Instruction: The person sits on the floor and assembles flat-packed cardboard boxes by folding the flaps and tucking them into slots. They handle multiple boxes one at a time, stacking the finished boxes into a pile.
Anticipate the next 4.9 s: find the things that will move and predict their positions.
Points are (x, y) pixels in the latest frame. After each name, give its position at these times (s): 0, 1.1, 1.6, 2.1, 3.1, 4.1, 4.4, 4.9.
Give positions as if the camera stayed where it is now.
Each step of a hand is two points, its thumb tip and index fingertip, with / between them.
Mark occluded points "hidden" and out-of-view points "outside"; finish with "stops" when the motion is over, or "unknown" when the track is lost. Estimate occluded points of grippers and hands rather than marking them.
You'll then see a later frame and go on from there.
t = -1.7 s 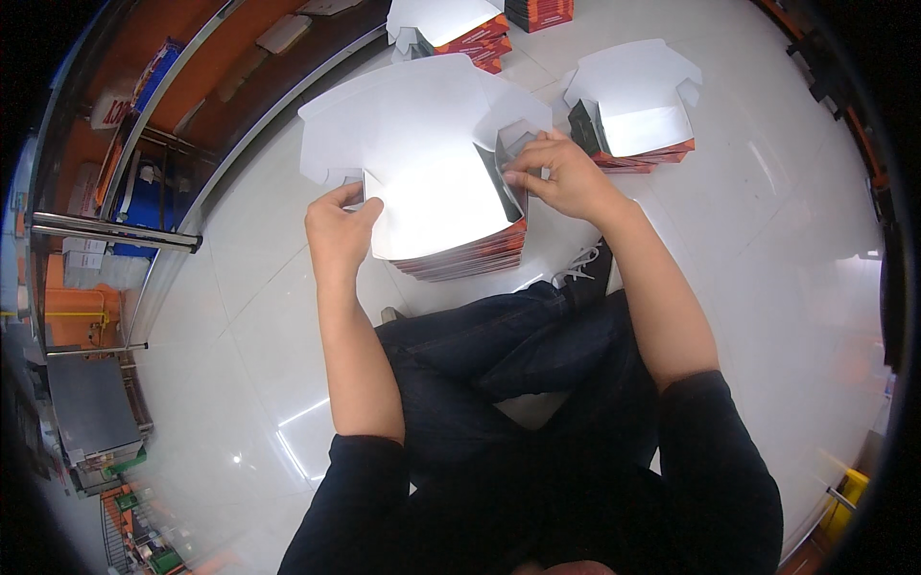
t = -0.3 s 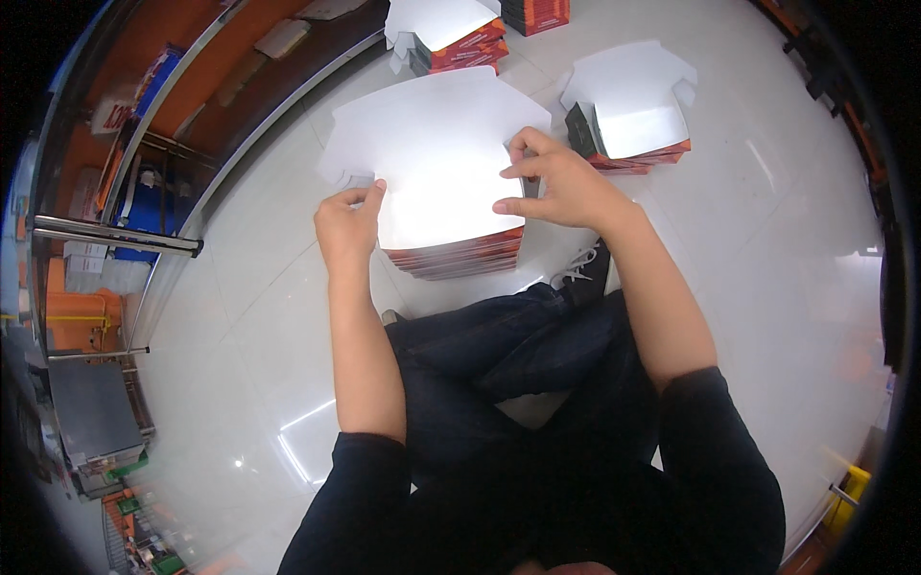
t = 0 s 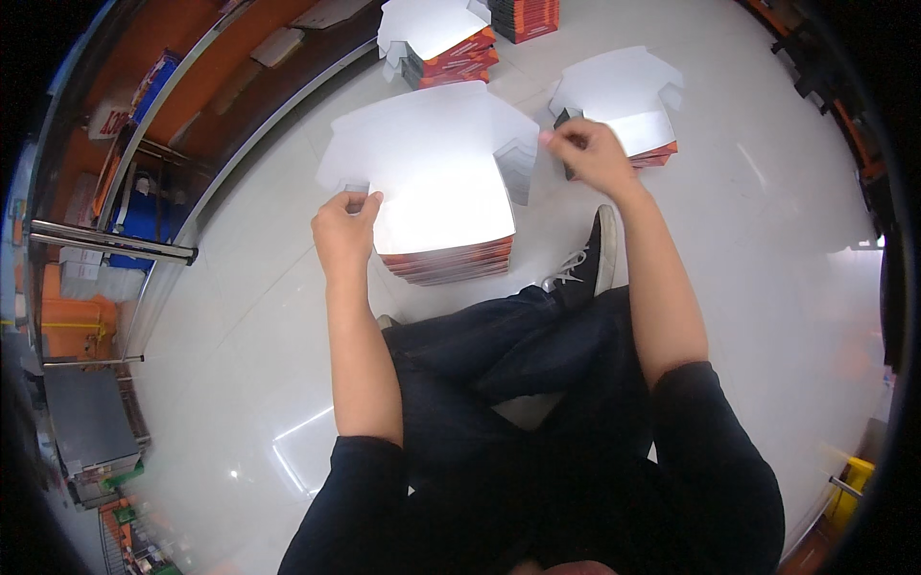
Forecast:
red and green cardboard box with white inside: (436, 175) (417, 171) hidden hidden hidden hidden hidden hidden
red and green cardboard box with white inside: (622, 103) (594, 66) (435, 138) (451, 131) (422, 152) (421, 166) stops
left hand: (378, 195)/(363, 201) (444, 193)/(425, 173) (392, 179)/(380, 154) (369, 174)/(368, 146) (368, 199)/(369, 192) (363, 195)/(361, 191) (364, 197)/(360, 192) (365, 210)/(358, 198)
right hand: (544, 156)/(553, 147) (609, 119)/(630, 103) (511, 246)/(461, 225) (578, 100)/(570, 106) (523, 168)/(519, 153) (527, 223)/(514, 197) (516, 233)/(514, 196) (587, 128)/(607, 124)

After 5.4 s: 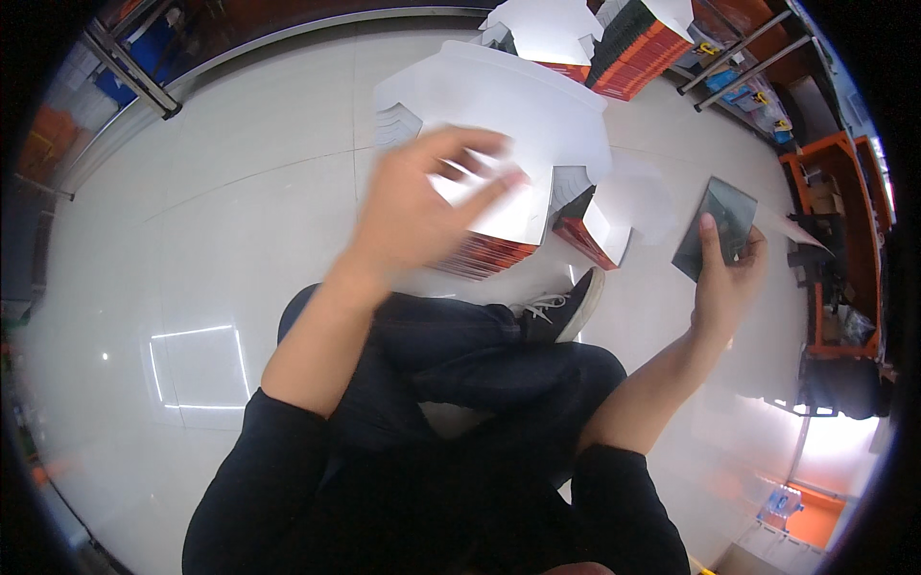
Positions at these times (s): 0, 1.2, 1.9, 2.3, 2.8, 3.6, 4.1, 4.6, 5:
red and green cardboard box with white inside: (722, 227) (521, 128) (481, 133) (476, 135) (475, 140) (484, 142) (473, 144) (500, 157) (569, 156)
left hand: (519, 188)/(492, 142) (468, 130)/(439, 117) (406, 131)/(408, 125) (404, 128)/(406, 127) (410, 130)/(406, 123) (408, 139)/(412, 113) (405, 141)/(401, 128) (464, 156)/(435, 117) (524, 210)/(478, 181)
right hand: (696, 212)/(725, 217) (617, 178)/(604, 184) (558, 204)/(559, 189) (540, 236)/(552, 216) (522, 246)/(548, 207) (510, 254)/(558, 217) (514, 263)/(553, 172) (559, 185)/(566, 178) (539, 177)/(531, 181)

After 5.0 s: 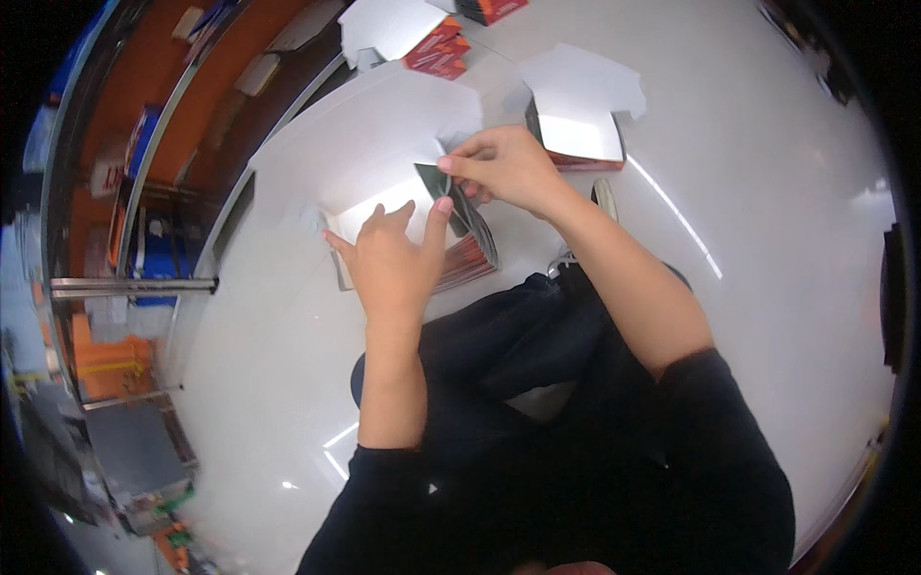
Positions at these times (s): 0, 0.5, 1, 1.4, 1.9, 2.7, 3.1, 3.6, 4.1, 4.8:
red and green cardboard box with white inside: (381, 165) (376, 154) (377, 145) (380, 141) (372, 148) (377, 148) (383, 142) (383, 181) (423, 176) (416, 128)
tall stack of nested red cardboard boxes: (463, 252) (463, 252) (463, 252) (463, 252) (463, 252) (463, 252) (463, 252) (455, 244) (468, 255) (481, 216)
left hand: (445, 205)/(407, 206) (435, 185)/(426, 177) (439, 187)/(442, 179) (440, 197)/(445, 185) (437, 193)/(441, 180) (446, 166)/(435, 168) (422, 148)/(415, 153) (283, 194)/(298, 191) (345, 195)/(337, 190) (363, 189)/(392, 180)
right hand: (442, 165)/(453, 167) (443, 160)/(447, 164) (440, 156)/(442, 156) (443, 159)/(442, 151) (443, 172)/(444, 161) (457, 143)/(466, 149) (540, 135)/(541, 131) (454, 140)/(456, 124) (491, 113)/(503, 91) (509, 124)/(507, 134)

